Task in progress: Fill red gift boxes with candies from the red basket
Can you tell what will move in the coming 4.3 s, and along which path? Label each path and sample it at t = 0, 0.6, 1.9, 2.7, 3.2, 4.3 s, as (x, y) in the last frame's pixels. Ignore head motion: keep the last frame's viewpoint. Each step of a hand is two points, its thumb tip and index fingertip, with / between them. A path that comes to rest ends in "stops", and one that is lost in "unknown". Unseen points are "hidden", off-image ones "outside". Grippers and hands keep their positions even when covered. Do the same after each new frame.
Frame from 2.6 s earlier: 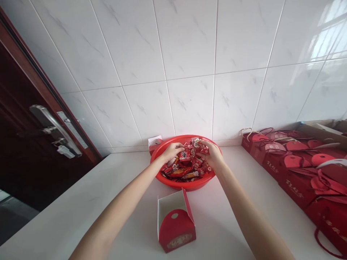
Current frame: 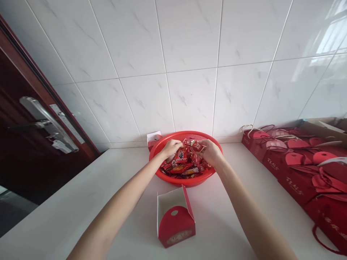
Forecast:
left hand: (183, 146)/(179, 149) (183, 138)/(182, 143) (195, 176)/(197, 169) (191, 161)/(187, 163) (195, 168)/(193, 165) (190, 167)/(190, 164)
right hand: (199, 141)/(200, 143) (194, 147)/(196, 143) (201, 143)/(205, 140) stops

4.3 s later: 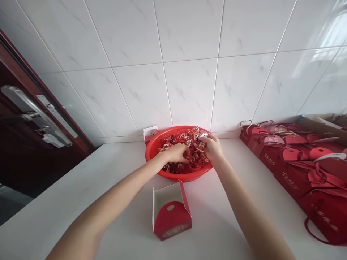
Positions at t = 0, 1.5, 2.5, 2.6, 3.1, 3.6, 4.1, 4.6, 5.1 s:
handful of red wrapped candies: (199, 139) (186, 142) (158, 166) (156, 167) (157, 172) (153, 175) (180, 184) (175, 187) (174, 212)
left hand: (187, 162)/(187, 159) (173, 185)/(173, 178) (160, 199)/(146, 207) (158, 200)/(147, 209) (169, 227)/(174, 186) (168, 224)/(177, 180) (165, 228)/(178, 186) (165, 228)/(177, 186) (164, 232)/(176, 181)
right hand: (198, 137)/(202, 135) (187, 141)/(191, 139) (152, 170)/(169, 160) (150, 171)/(167, 161) (150, 173)/(166, 164) (146, 190)/(157, 172) (181, 191)/(183, 190) (179, 195)/(176, 194) (176, 198)/(168, 190)

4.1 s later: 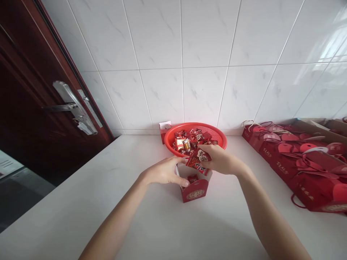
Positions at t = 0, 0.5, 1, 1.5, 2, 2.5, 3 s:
red gift box: (194, 183) (193, 184) (193, 181) (195, 178) (199, 183) (200, 186) (206, 191)
handful of red wrapped candies: (198, 159) (193, 163) (193, 179) hidden hidden hidden hidden
left hand: (190, 186)/(195, 163) (189, 187)/(194, 164) (188, 190)/(193, 160) (198, 176)/(197, 158) (198, 166)/(200, 155) (203, 167)/(198, 174) (211, 185)/(208, 180)
right hand: (200, 164)/(203, 162) (197, 168)/(195, 166) (198, 165)/(192, 161) (196, 184)/(198, 183) (210, 179)/(206, 176) (210, 180)/(207, 175) (204, 197)/(203, 171)

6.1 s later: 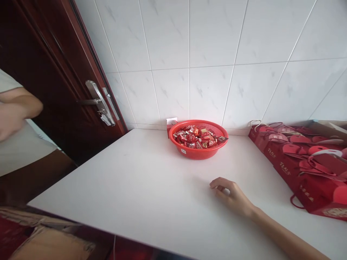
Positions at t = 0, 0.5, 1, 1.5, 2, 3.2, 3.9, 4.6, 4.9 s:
red gift box with cord handles: hidden (171, 167) (198, 170) (197, 171) (197, 168) (191, 179) (196, 176) stops
right hand: (215, 188)/(211, 191) (216, 186)/(213, 186) (209, 170)/(204, 164) (199, 161)/(203, 167) (205, 164)/(202, 165) (198, 178)/(193, 158) (206, 144)/(204, 140) (205, 133)/(207, 132) (206, 129)/(208, 127)

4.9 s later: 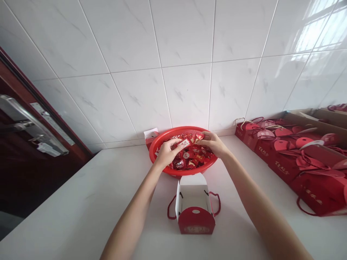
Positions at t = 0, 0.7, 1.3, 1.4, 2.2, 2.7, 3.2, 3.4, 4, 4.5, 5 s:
handful of red wrapped candies: (198, 139) (198, 139) (198, 139) (198, 139) (197, 142) (204, 136) (193, 141) (191, 144) (194, 141) (194, 142) (196, 137)
red and white wrapped candy: (184, 144) (183, 146) (183, 155) (184, 157) (175, 145) (175, 142) (176, 140) (178, 139) (191, 138) stops
left hand: (185, 144)/(184, 140) (183, 145)/(184, 142) (185, 158)/(189, 156) (186, 160)/(188, 157) (180, 144)/(179, 146) (181, 140)/(181, 141) (177, 138)/(179, 138) (179, 138)/(180, 136) (186, 156)/(185, 151) (185, 166)/(189, 166) (185, 156)/(183, 151)
right hand: (195, 141)/(197, 138) (196, 134)/(196, 136) (197, 135)/(198, 136) (198, 135)/(199, 137) (195, 147)/(199, 143) (198, 136)/(202, 137) (190, 137)/(196, 140) (187, 138)/(190, 139) (192, 136)/(195, 137) (192, 136)/(197, 137) (193, 135)/(197, 132)

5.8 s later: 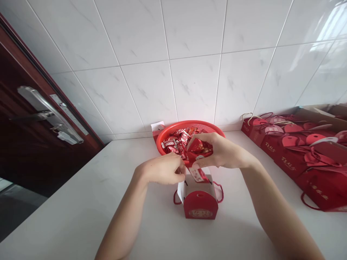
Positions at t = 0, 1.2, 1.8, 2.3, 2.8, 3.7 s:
handful of red wrapped candies: (198, 152) (193, 165) (199, 199) (199, 199) (199, 199) hidden
left hand: (181, 180)/(179, 185) (194, 207)/(177, 183) unknown
right hand: (193, 167)/(192, 156) (190, 174)/(192, 175) (201, 185)/(194, 179) (214, 191)/(207, 187) (217, 192)/(212, 195) (208, 197)/(206, 168)

